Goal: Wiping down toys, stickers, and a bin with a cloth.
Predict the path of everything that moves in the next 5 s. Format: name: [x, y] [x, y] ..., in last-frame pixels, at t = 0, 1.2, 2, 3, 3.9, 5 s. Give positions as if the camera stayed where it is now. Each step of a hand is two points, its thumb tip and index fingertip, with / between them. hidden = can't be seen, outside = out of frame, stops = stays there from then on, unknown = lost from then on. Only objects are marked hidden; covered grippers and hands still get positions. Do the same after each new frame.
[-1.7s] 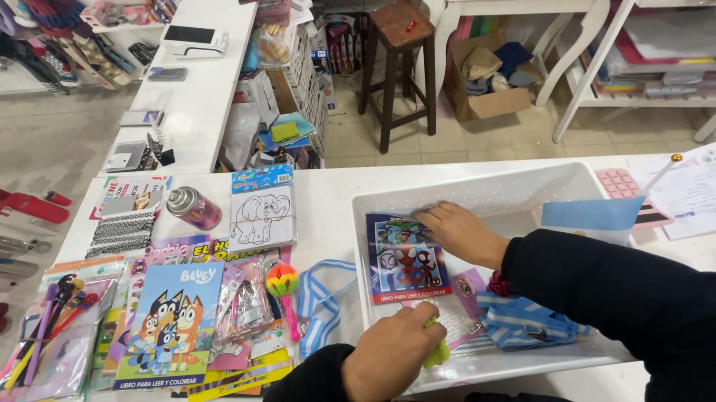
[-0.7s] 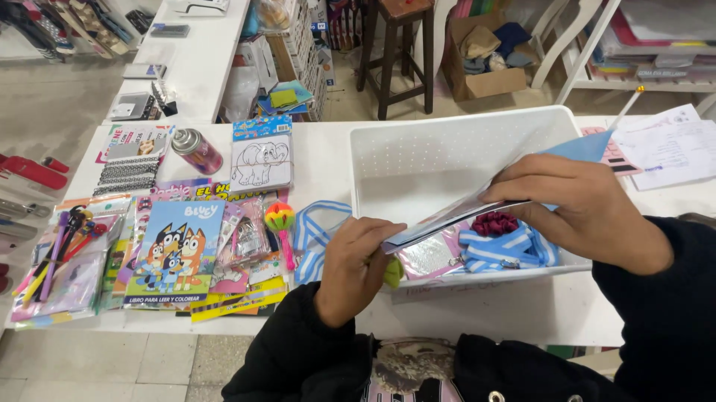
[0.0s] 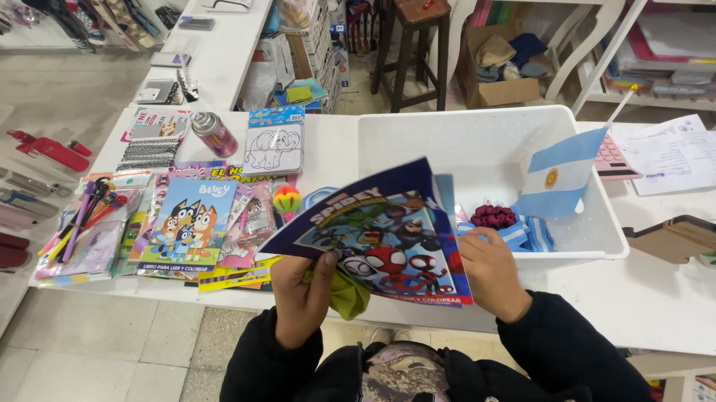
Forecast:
lime green cloth: [348, 294] [276, 319] [198, 264] [213, 239] [198, 245] [264, 213]
Spidey coloring book: [375, 237] [237, 278] outside stops
Bichi Kids coloring book: [444, 201] [239, 258] [149, 192] [227, 214] [238, 227] [197, 185]
left hand: [327, 251]/[330, 253] [270, 277]/[277, 282] [165, 229]/[182, 233] [203, 246]/[228, 221] [210, 234]/[236, 230] [188, 206]/[132, 175]
right hand: [443, 273]/[441, 255] [352, 274]/[357, 250] [200, 264]/[221, 217] [190, 277]/[175, 235] [206, 268]/[189, 235] [258, 215]/[267, 190]

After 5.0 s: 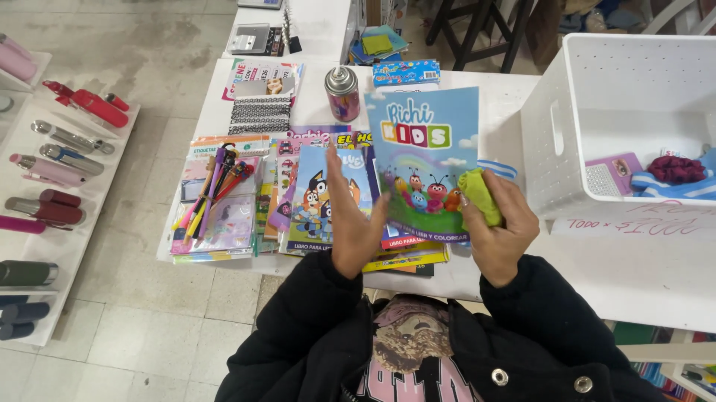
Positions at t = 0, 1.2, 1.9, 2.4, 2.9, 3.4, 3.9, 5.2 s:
lime green cloth: [479, 197] [394, 235] [441, 208] [489, 173] [422, 166] [387, 201] [392, 225] [440, 170]
Spidey coloring book: [386, 223] [386, 223] [407, 168] [415, 193] [408, 208] [411, 204] [404, 193] [418, 202]
Bichi Kids coloring book: [425, 165] [275, 155] [316, 184] [329, 191] stops
left hand: [385, 186]/[329, 150] [305, 224]/[308, 183] [374, 202]/[338, 180] [389, 227]/[391, 197] [379, 242]/[386, 214] [379, 245]/[383, 212] [372, 236]/[377, 210] [395, 250]/[402, 210]
right hand: [468, 198]/[486, 170] [406, 240]/[393, 227] [463, 212]/[463, 199] [494, 190]/[503, 178] [408, 216]/[427, 202] [398, 230]/[378, 200] [405, 266]/[385, 241] [425, 206]/[432, 165]

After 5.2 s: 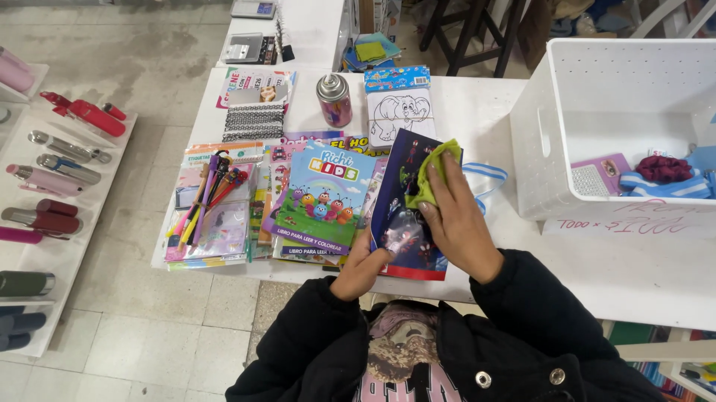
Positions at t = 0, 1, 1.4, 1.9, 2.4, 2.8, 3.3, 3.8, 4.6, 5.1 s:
lime green cloth: [432, 173] [390, 219] [439, 216] outside outside outside outside outside outside [633, 241]
Spidey coloring book: [412, 205] [326, 185] [314, 189] stops
pink gem sticker pack: [600, 176] [600, 176] [600, 176] [600, 176] [600, 176] [600, 176] [600, 176] [603, 209] outside [636, 304]
left hand: [390, 254]/[396, 214] [320, 221]/[316, 182] [393, 228]/[372, 197] [637, 265]/[658, 215] [662, 235]/[674, 223] [636, 216]/[637, 198] [585, 228]/[588, 183] [601, 199]/[592, 191] outside [596, 280]/[595, 252]
right hand: [418, 209]/[424, 168] [402, 242]/[384, 225] [451, 241]/[436, 217] outside outside outside outside outside outside [627, 297]/[620, 260]

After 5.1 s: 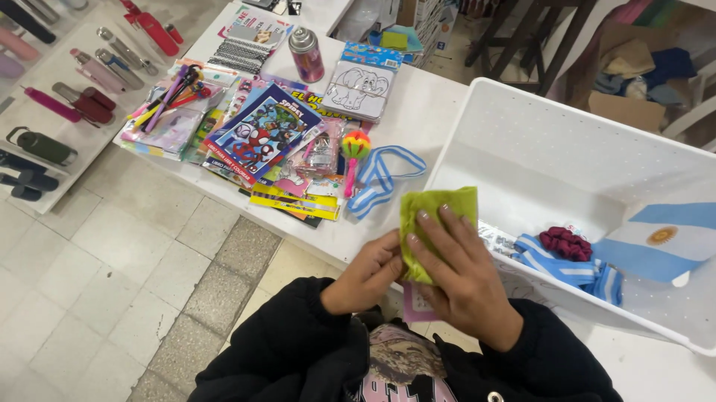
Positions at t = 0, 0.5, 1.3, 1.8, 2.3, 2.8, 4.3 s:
lime green cloth: [436, 229] [329, 168] [254, 140] [294, 154] [272, 195] [320, 200] [633, 221]
pink gem sticker pack: [418, 285] [317, 204] [254, 186] [265, 141] [273, 145] [285, 133] [285, 133]
Argentina sticker pack: [498, 239] [498, 239] [498, 239] [498, 239] [498, 239] [498, 239] [499, 264]
left hand: [406, 259]/[421, 239] [306, 201]/[324, 184] [235, 165]/[253, 147] [223, 134]/[236, 118] [238, 130]/[244, 127] [247, 131]/[238, 93] [494, 247]/[507, 237]
right hand: [417, 278]/[411, 236] [312, 216]/[306, 167] [238, 176]/[236, 133] [294, 177]/[299, 143] [284, 191]/[288, 173] [330, 214]/[341, 189] [643, 264]/[639, 214]

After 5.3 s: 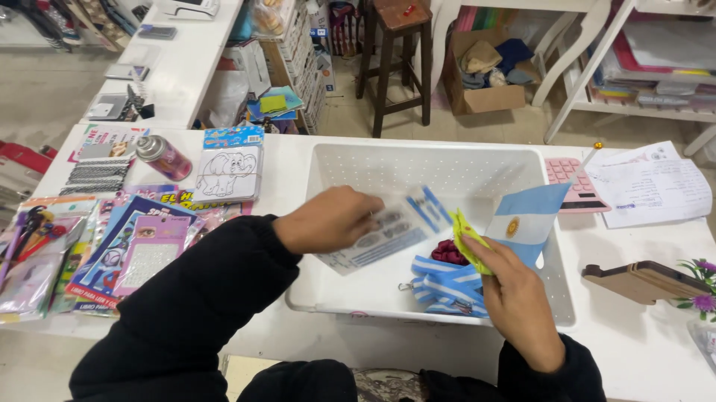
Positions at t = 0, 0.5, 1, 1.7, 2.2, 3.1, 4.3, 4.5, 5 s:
lime green cloth: [469, 241] [325, 317] [177, 332] [114, 306] [99, 290] [223, 317] [177, 320] [168, 345] [404, 296]
Argentina sticker pack: [384, 231] [319, 257] [182, 280] [207, 264] [185, 274] [227, 269] [225, 265] [226, 264] [244, 258]
left hand: [373, 227]/[369, 221] [261, 285]/[281, 261] [99, 320]/[127, 290] [125, 309]/[174, 294] [94, 305]/[148, 287] [167, 320]/[179, 280] [172, 311]/[185, 283] [180, 303]/[187, 273] [241, 323]/[243, 289]
right hand: [486, 273]/[463, 238] [332, 362]/[306, 343] [186, 382]/[149, 357] [125, 351]/[105, 328] [107, 338]/[81, 318] [204, 310]/[221, 290] [187, 353]/[161, 333] [187, 375]/[160, 352] [421, 331]/[400, 297]

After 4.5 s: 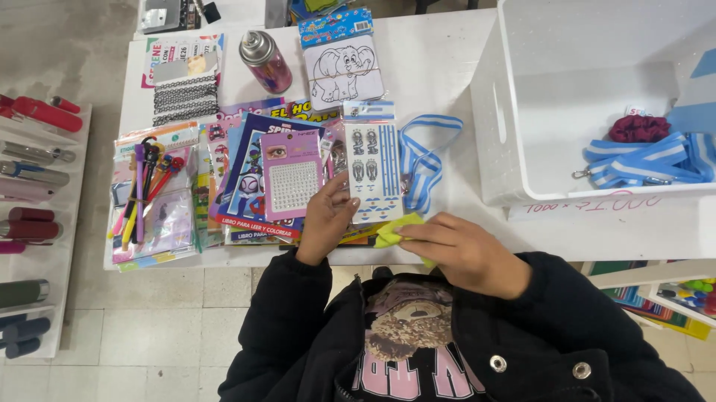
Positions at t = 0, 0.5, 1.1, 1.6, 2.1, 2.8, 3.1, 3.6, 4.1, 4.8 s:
lime green cloth: [401, 233] outside outside outside outside outside [702, 159] [429, 198] [444, 181] [406, 210]
Argentina sticker pack: [373, 163] [399, 151] stops
bunch of blue-white lanyards with maroon scrunchie: [637, 152] [637, 152] [637, 152] [682, 152] [698, 142] [700, 40] [542, 117] [336, 196] [325, 190] [361, 163]
pink lip gloss tube: hidden hidden hidden hidden hidden outside [613, 119] [395, 188] [427, 179] [424, 176]
left hand: [356, 202]/[350, 173] [546, 183]/[548, 143] outside [666, 168]/[699, 154] [689, 135]/[694, 134] [699, 70]/outside [560, 134]/[572, 103] [344, 206]/[344, 177] [308, 173]/[338, 165] [361, 170]/[365, 139]
right hand: [429, 260]/[402, 240] outside outside outside outside outside [715, 171]/outside [422, 207]/[422, 185] [432, 206]/[437, 174] [413, 217]/[405, 198]

